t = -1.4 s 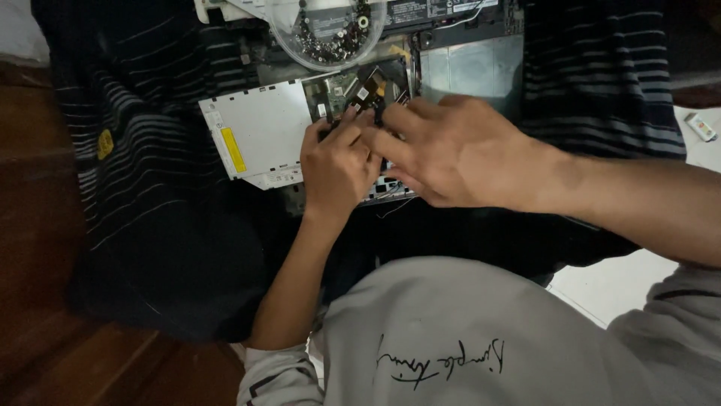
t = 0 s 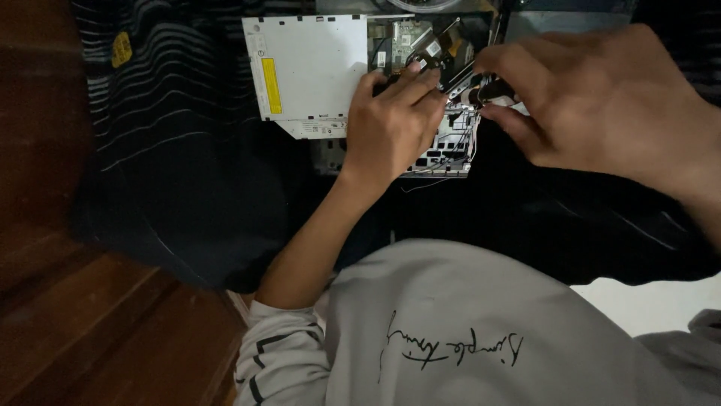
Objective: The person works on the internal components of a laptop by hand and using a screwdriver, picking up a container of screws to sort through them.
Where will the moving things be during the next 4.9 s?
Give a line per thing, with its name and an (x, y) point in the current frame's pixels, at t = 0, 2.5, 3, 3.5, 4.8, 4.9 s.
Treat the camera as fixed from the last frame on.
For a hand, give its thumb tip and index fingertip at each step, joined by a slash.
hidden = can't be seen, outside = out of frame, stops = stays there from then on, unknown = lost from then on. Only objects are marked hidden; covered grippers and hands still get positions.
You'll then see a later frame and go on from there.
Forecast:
clear plastic container of screws: (422, 5) (422, 5) (422, 5) outside outside outside
black and white screwdriver: (496, 89) hidden hidden hidden outside outside
left hand: (443, 97)/(439, 101) (129, 182)/(139, 171) (121, 160)/(93, 151) (473, 25)/outside (462, 21)/outside outside

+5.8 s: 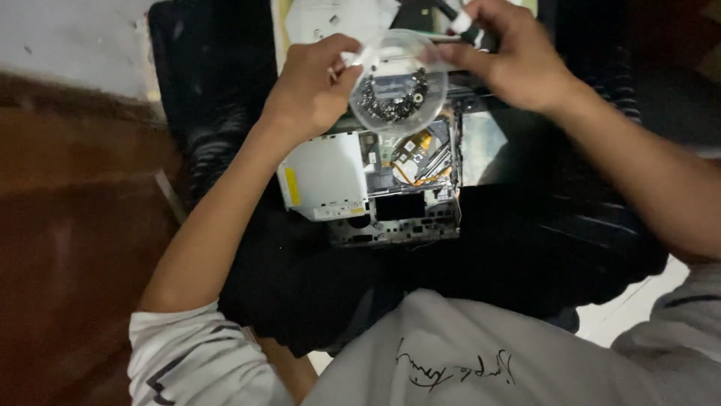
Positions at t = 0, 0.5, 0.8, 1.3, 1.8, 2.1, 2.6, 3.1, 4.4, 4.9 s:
clear plastic container of screws: (398, 85) (397, 102) (403, 131) (394, 150) (402, 31) (404, 24) (403, 36) (394, 42) (405, 46) (408, 55)
black and white screwdriver: (472, 30) (476, 40) (459, 52) (436, 81) (473, 23) (468, 16) (477, 17) (478, 20) (497, 10) (501, 12)
left hand: (355, 68)/(358, 52) (360, 63)/(371, 52) (373, 82)/(392, 67) (377, 97)/(389, 106) (373, 68)/outside (375, 73)/outside (357, 67)/outside (353, 64)/(347, 0) (345, 66)/(345, 3) (345, 70)/(349, 5)
right hand: (433, 55)/(452, 40) (431, 67)/(466, 64) (424, 93)/(436, 70) (423, 132)/(433, 108) (438, 36)/(440, 48) (435, 44)/(439, 41) (442, 35)/(437, 45) (440, 38)/(445, 35) (454, 43)/(475, 28) (462, 48)/(480, 34)

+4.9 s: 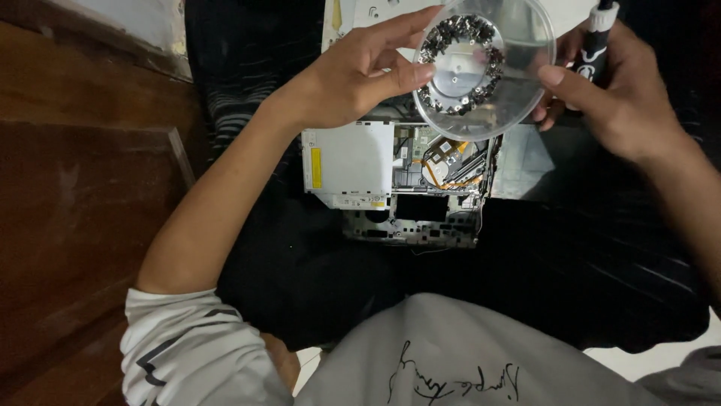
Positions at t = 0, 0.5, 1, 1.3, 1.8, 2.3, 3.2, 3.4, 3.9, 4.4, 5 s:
clear plastic container of screws: (480, 68) (483, 76) (485, 71) (491, 69) (543, 44) (591, 16) (576, 28) (570, 27) (577, 55) (596, 62) (572, 76)
black and white screwdriver: (595, 43) (596, 52) (595, 48) (599, 43) (678, 29) outside (717, 29) (712, 28) (712, 44) outside (699, 59)
left hand: (428, 76)/(443, 7) (430, 86)/(451, 16) (432, 77)/(453, 10) (434, 70)/(462, 17) (173, 1)/outside (214, 159)/(207, 163) (165, 178)/(148, 157) (157, 175)/(146, 165) (211, 158)/(180, 140) (202, 173)/(198, 157) (249, 188)/(240, 177)
right hand: (542, 72)/(564, 61) (548, 79)/(566, 63) (549, 74)/(568, 63) (552, 70)/(565, 64) (612, 31)/(631, 45) (666, 5)/(690, 22) (671, 6)/outside (666, 10)/outside (667, 32)/(685, 19) (689, 33)/(679, 48) (648, 52)/(653, 73)

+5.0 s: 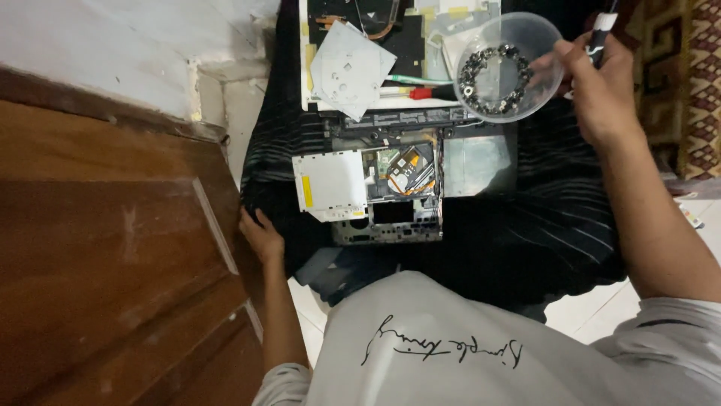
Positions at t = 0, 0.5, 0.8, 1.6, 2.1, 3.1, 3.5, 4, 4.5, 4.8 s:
clear plastic container of screws: (507, 70) (491, 76) (461, 109) (429, 147) (430, 153) (408, 148) stops
black and white screwdriver: (599, 41) (591, 44) (560, 74) (486, 166) (491, 169) (474, 168) stops
left hand: (253, 212)/(245, 204) (310, 151)/(298, 134) (424, 182)/(401, 116) (383, 167)/(379, 128) (378, 171)/(379, 131) (430, 171)/(443, 141) (415, 165)/(430, 156) (404, 170)/(420, 162) (407, 171)/(412, 163) (417, 171)/(412, 167)
right hand: (560, 42)/(569, 58) (546, 53)/(556, 58) (518, 88)/(528, 93) (472, 176)/(459, 164) (469, 187)/(462, 170) (441, 174)/(460, 172) stops

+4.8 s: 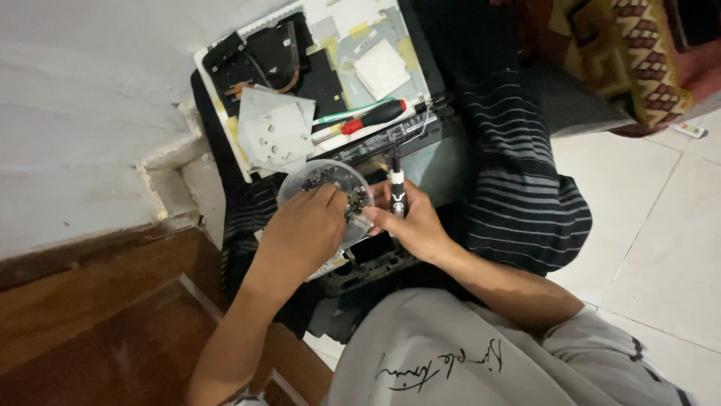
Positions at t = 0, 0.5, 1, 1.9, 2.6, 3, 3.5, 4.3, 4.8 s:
clear plastic container of screws: (327, 198) (326, 195) (330, 195) (362, 171) (343, 183) stops
black and white screwdriver: (398, 193) (398, 189) (400, 188) (425, 181) (410, 188) stops
left hand: (340, 218)/(337, 213) (344, 211)/(342, 210) (345, 217)/(336, 217) (317, 236)/(277, 196) (319, 240)/(284, 196) (321, 242)/(282, 198) stops
right hand: (367, 212)/(386, 204) (367, 210)/(385, 201) (369, 208)/(387, 199) (401, 197)/(401, 182) (382, 209)/(384, 184) (387, 211)/(390, 185) stops

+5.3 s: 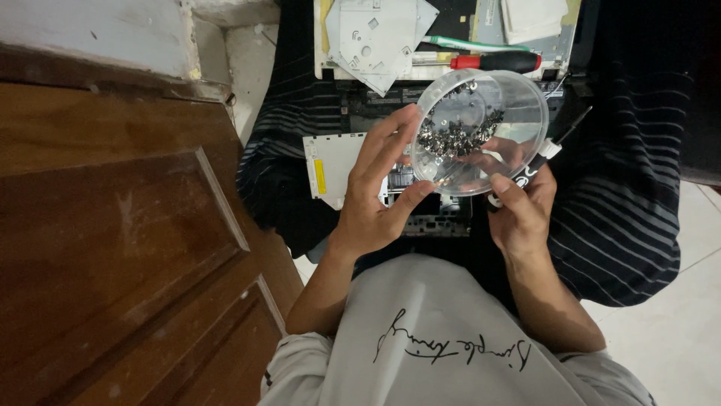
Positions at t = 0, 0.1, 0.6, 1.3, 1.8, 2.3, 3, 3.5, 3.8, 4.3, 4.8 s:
clear plastic container of screws: (478, 131) (478, 132) (478, 131) (477, 131) (478, 131) (473, 129) (453, 146) (446, 174) (437, 180) (428, 185) (424, 189)
black and white screwdriver: (535, 164) (535, 165) (534, 163) (533, 163) (534, 163) (533, 164) (541, 162) (524, 174) (516, 181) (504, 191) (498, 198)
left hand: (434, 186)/(417, 119) (434, 186)/(417, 119) (436, 186)/(418, 119) (433, 184)/(417, 119) (436, 185)/(418, 119) (433, 182)/(411, 113) (418, 184)/(395, 127) (400, 187)/(398, 132) (388, 187)/(393, 135) (379, 184)/(389, 136) (377, 183)/(389, 136)
right hand: (498, 178)/(504, 155) (497, 179)/(503, 156) (495, 177)/(507, 159) (496, 177)/(506, 154) (497, 177)/(508, 158) (493, 177)/(501, 156) (526, 164)/(508, 151) (497, 191)/(497, 163) (477, 206)/(487, 172) (457, 222)/(476, 182) (451, 233)/(470, 188)

